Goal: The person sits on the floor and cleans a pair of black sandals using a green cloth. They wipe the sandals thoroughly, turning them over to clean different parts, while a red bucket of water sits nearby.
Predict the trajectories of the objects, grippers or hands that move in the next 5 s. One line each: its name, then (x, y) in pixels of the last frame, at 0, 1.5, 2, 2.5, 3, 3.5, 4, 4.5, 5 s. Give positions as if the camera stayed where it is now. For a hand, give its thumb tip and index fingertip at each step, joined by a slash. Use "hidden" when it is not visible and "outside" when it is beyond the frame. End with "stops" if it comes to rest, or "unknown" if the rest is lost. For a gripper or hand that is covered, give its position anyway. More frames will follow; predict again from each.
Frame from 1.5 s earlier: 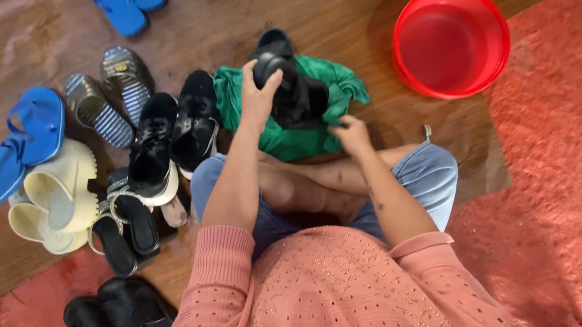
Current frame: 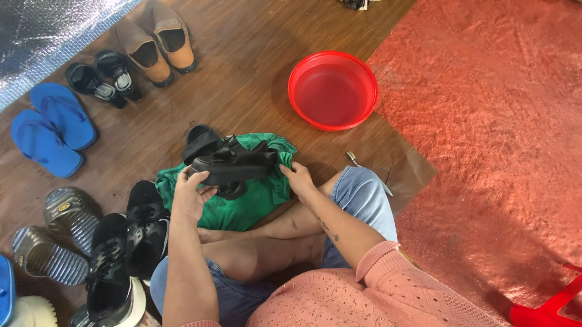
black platform sandal: (233, 169) (219, 161) (227, 155) (226, 159) (223, 157) (222, 150) (219, 156) (224, 155) (227, 152)
green cloth: (238, 200) (231, 193) (240, 192) (232, 188) (244, 193) (241, 188) (233, 180) (239, 173) (240, 178)
left hand: (207, 170)/(194, 166) (216, 159)/(196, 153) (225, 159)/(203, 150) (234, 162)/(210, 153) (222, 157)/(200, 151) (232, 153)/(208, 143) (230, 154)/(208, 143) (236, 155)/(214, 143) (235, 156)/(214, 144)
right hand: (280, 168)/(281, 170) (244, 152)/(259, 165) (251, 174)/(262, 180) (243, 154)/(248, 163) (253, 153)/(261, 154) (259, 163)/(258, 154) (242, 163)/(240, 145) (248, 161)/(248, 142) (249, 166)/(252, 158)

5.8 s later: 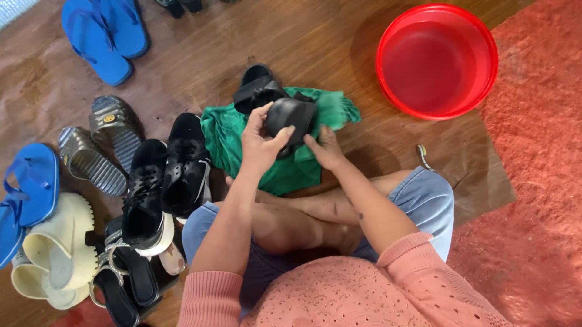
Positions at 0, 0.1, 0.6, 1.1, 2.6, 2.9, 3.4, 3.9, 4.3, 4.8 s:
black platform sandal: (292, 120) (294, 119) (286, 120) (284, 120) (292, 122) (292, 125) (298, 120) (286, 117) (278, 120) (295, 130)
left hand: (290, 128)/(269, 102) (289, 125)/(270, 101) (287, 125)/(268, 101) (287, 124)/(272, 101) (296, 128)/(279, 104) (297, 129)/(279, 102) (296, 129)/(278, 103) (289, 121)/(269, 99) (278, 118)/(260, 103) (299, 171)/(278, 101)
right hand: (303, 134)/(316, 123) (309, 129)/(308, 126) (298, 141)/(303, 128) (279, 161)/(286, 131) (319, 115)/(316, 122) (318, 106)/(318, 124) (332, 101)/(324, 109) (300, 140)/(301, 131) (284, 152)/(294, 134) (313, 148)/(327, 145)

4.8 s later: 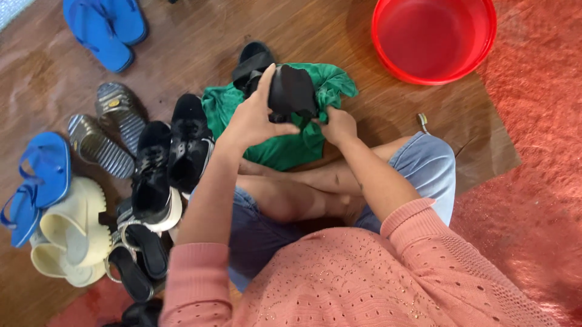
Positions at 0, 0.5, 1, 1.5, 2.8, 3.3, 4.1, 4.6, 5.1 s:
black platform sandal: (291, 93) (303, 100) (294, 108) (287, 109) (295, 117) (288, 116) (294, 115) (281, 130) (294, 117)
green cloth: (286, 134) (293, 131) (303, 125) (296, 102) (290, 95) (292, 90) (292, 89) (274, 95) (276, 97)
left hand: (298, 134)/(273, 64) (283, 85)/(304, 83) (288, 115)/(267, 84) (293, 121)/(275, 97) (299, 128)/(279, 109) (294, 126)/(272, 104) (297, 122)/(274, 101) (289, 128)/(271, 109) (300, 126)/(279, 106)
right hand: (312, 121)/(327, 118) (320, 119)/(329, 120) (369, 92)/(358, 93) (291, 123)/(295, 115) (309, 107)/(319, 102) (302, 113)/(301, 92) (313, 104)/(322, 88) (269, 153)/(263, 104) (314, 97)/(301, 81)

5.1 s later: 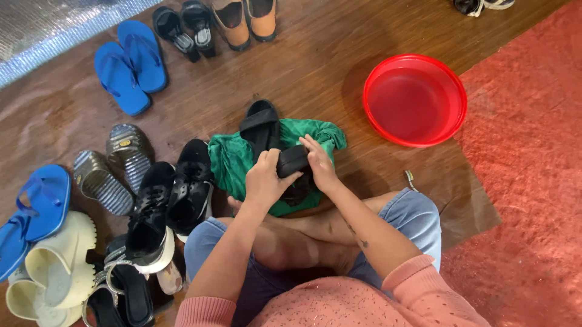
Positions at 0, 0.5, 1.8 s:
black platform sandal: (293, 169) (295, 168) (272, 124)
green cloth: (277, 150) (281, 147) (296, 172)
left hand: (298, 177)/(280, 158) (297, 174)/(276, 153) (221, 141)/(239, 151)
right hand: (311, 152)/(301, 137) (321, 154)/(314, 140) (331, 153)/(334, 154)

